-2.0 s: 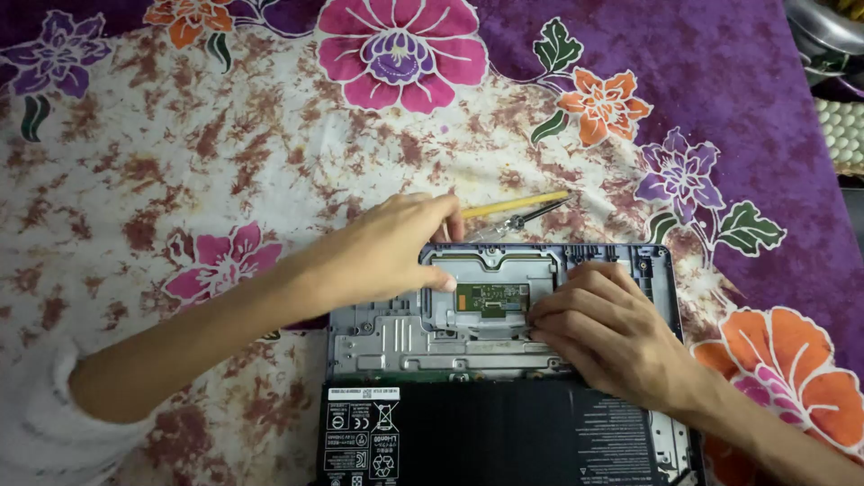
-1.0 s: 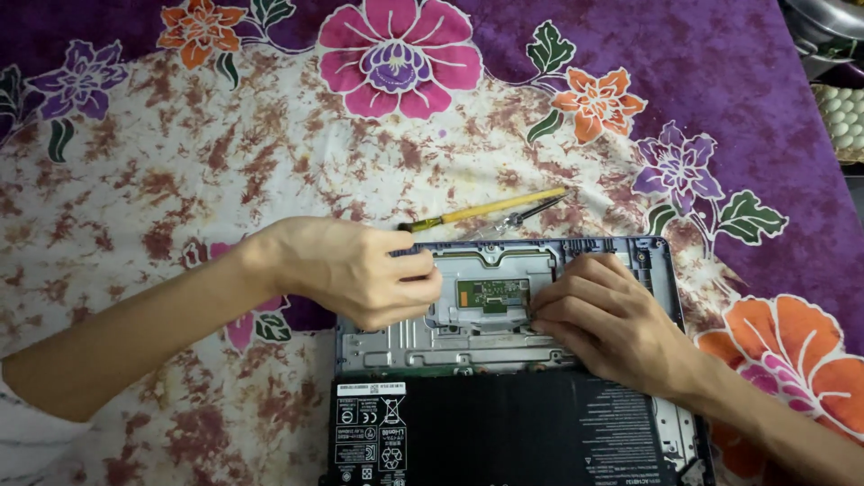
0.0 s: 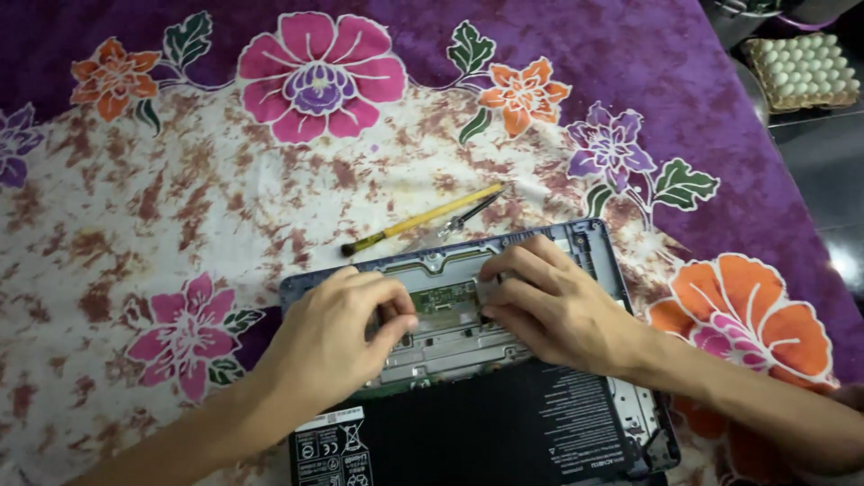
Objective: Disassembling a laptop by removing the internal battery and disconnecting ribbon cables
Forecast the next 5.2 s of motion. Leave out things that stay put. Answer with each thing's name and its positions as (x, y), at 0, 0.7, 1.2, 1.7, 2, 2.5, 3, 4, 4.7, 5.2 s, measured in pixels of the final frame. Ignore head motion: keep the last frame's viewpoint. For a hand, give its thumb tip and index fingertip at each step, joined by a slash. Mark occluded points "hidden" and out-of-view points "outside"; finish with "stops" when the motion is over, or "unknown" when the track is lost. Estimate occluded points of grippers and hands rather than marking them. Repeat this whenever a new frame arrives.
left hand: (415, 321)/(403, 325) (413, 321)/(401, 325) (415, 330)/(403, 330) (422, 349)/(404, 358) (420, 354)/(416, 327) (429, 350)/(415, 314) (430, 346)/(409, 324) (428, 352)/(411, 334) (423, 353)/(408, 333) (423, 356)/(427, 306)
right hand: (485, 308)/(489, 299) (506, 307)/(494, 301) (496, 322)/(483, 304) (497, 333)/(483, 318) (487, 337)/(465, 303) (448, 341)/(448, 302) (441, 339)/(427, 314) (447, 307)/(438, 289) (443, 310)/(436, 306) (455, 314)/(434, 311)

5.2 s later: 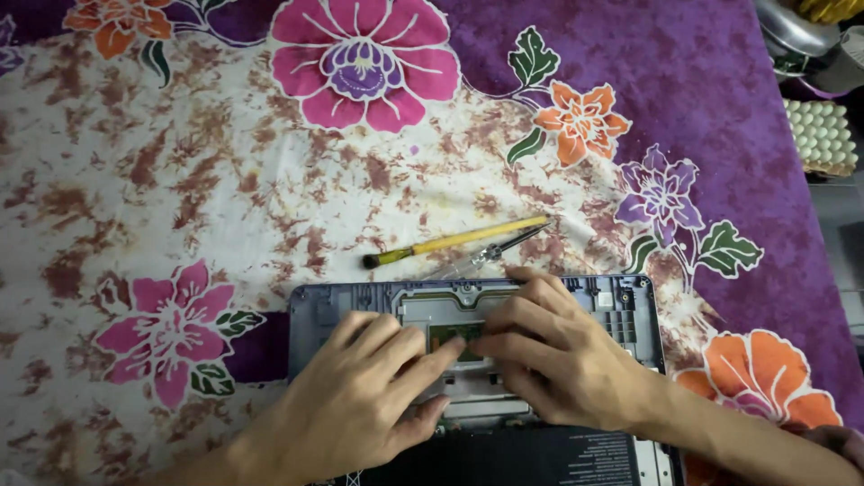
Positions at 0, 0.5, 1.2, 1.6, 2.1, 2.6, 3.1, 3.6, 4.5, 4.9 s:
left hand: (451, 397)/(461, 340) (451, 393)/(450, 362) (453, 394)/(450, 349) (452, 397)/(459, 342) (449, 391)/(453, 348) (453, 387)/(447, 363) (451, 388)/(443, 365) (453, 386)/(440, 369) (416, 348)/(467, 343) (436, 361)/(455, 339)
right hand: (494, 356)/(470, 349) (484, 358)/(484, 340) (473, 346)/(482, 336) (501, 340)/(469, 343) (510, 334)/(475, 333) (476, 348)/(481, 334) (473, 348)/(482, 338) (473, 344)/(480, 335) (522, 356)/(496, 351) (520, 357)/(491, 344)

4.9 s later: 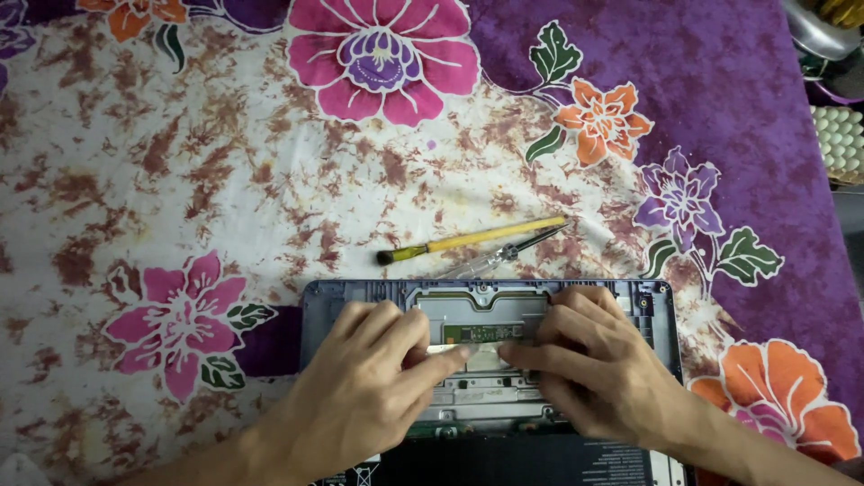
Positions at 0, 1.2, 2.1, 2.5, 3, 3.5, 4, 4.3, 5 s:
silver tape strip: (483, 352) (481, 353) (491, 368) (494, 381) stops
left hand: (446, 368)/(466, 346) (447, 410)/(462, 371) (430, 380)/(458, 364) (425, 374)/(455, 367) (417, 365)/(456, 360) (357, 329)/(366, 317) (368, 319)/(369, 307) (429, 274)/(427, 261) (506, 227)/(492, 228)
right hand: (532, 367)/(503, 352) (564, 445)/(515, 386) (651, 380)/(614, 363) (626, 378)/(615, 367) (627, 367)/(612, 368) (630, 365)/(613, 354) (622, 364)/(603, 356) (626, 360)/(608, 353) (632, 365)/(612, 364)

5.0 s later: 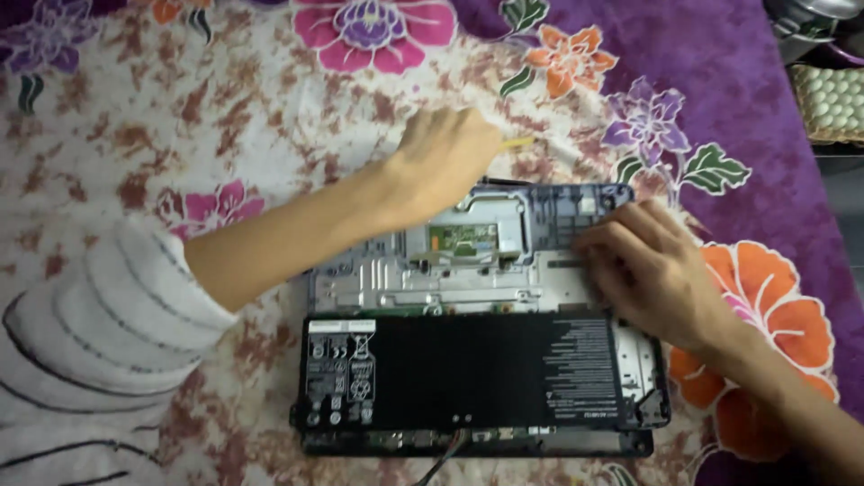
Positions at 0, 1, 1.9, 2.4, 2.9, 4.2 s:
black laptop battery: (462, 371) (481, 362) (476, 333) (473, 344) (455, 298) (455, 298)
clear-handled tester screwdriver: (489, 181) (469, 174) stops
small black screwdriver: (645, 397) hidden hidden (643, 345) (512, 249) (524, 263)
left hand: (484, 149)/(474, 154) (431, 458)/(482, 316) (449, 409)/(489, 277) (443, 416)/(491, 297) (451, 278)/(474, 262) (516, 249)/(532, 237)
right hand: (594, 246)/(578, 248) (559, 449)/(522, 317) (570, 406)/(555, 383) (651, 366)/(642, 340) (553, 263)/(526, 256) (508, 259)/(544, 244)

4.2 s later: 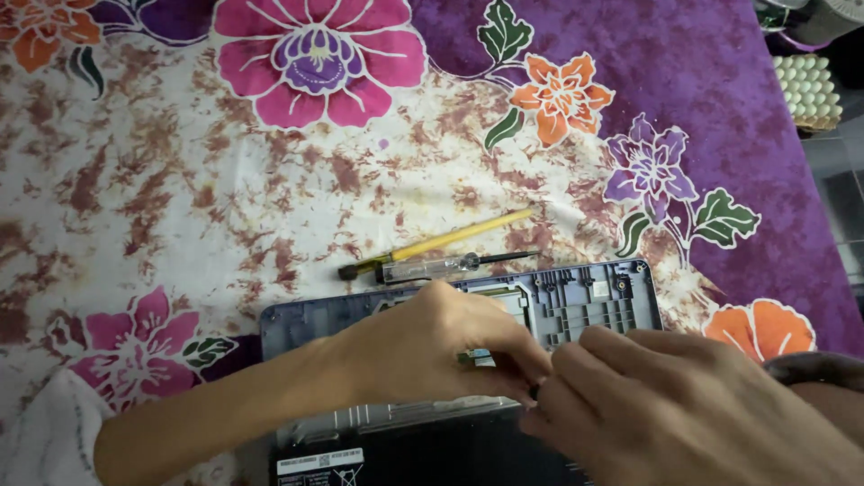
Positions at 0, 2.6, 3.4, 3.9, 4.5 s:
small black screwdriver: (535, 392) (558, 404) (575, 402) (549, 401) hidden
left hand: (530, 397)/(547, 375) (528, 403)/(542, 391) (525, 390)/(529, 382) (527, 396)/(544, 386) (527, 397)/(539, 387)
right hand: (521, 409)/(563, 385) (796, 436)/(816, 444) (577, 390)/(537, 369) (570, 423)/(618, 447) (586, 409)/(534, 361)

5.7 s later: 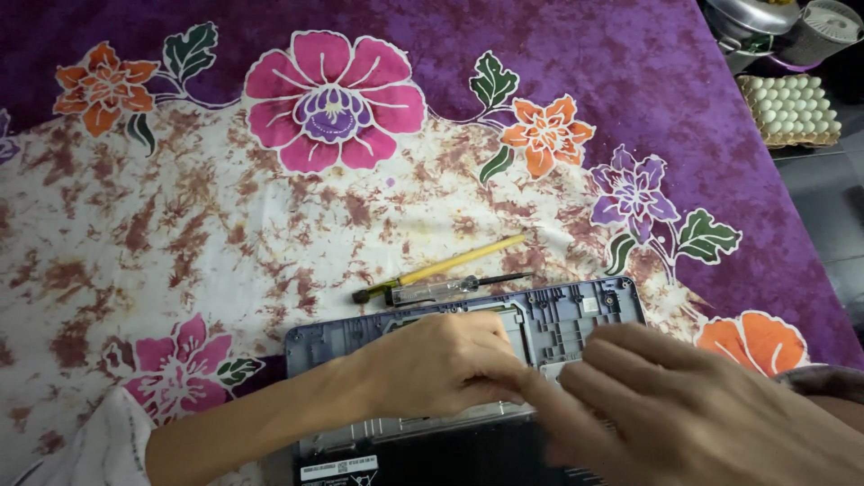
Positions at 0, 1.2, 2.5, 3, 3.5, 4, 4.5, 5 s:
left hand: (523, 399)/(525, 392) (520, 400)/(529, 393) (522, 407)/(544, 397) (522, 401)/(542, 395) (521, 402)/(537, 399) stops
right hand: (542, 424)/(513, 358) (561, 417)/(510, 383) (551, 416)/(571, 418) (547, 409)/(605, 438) (533, 435)/(600, 448) (564, 408)/(574, 418) (543, 437)/(589, 453) (537, 416)/(582, 432)

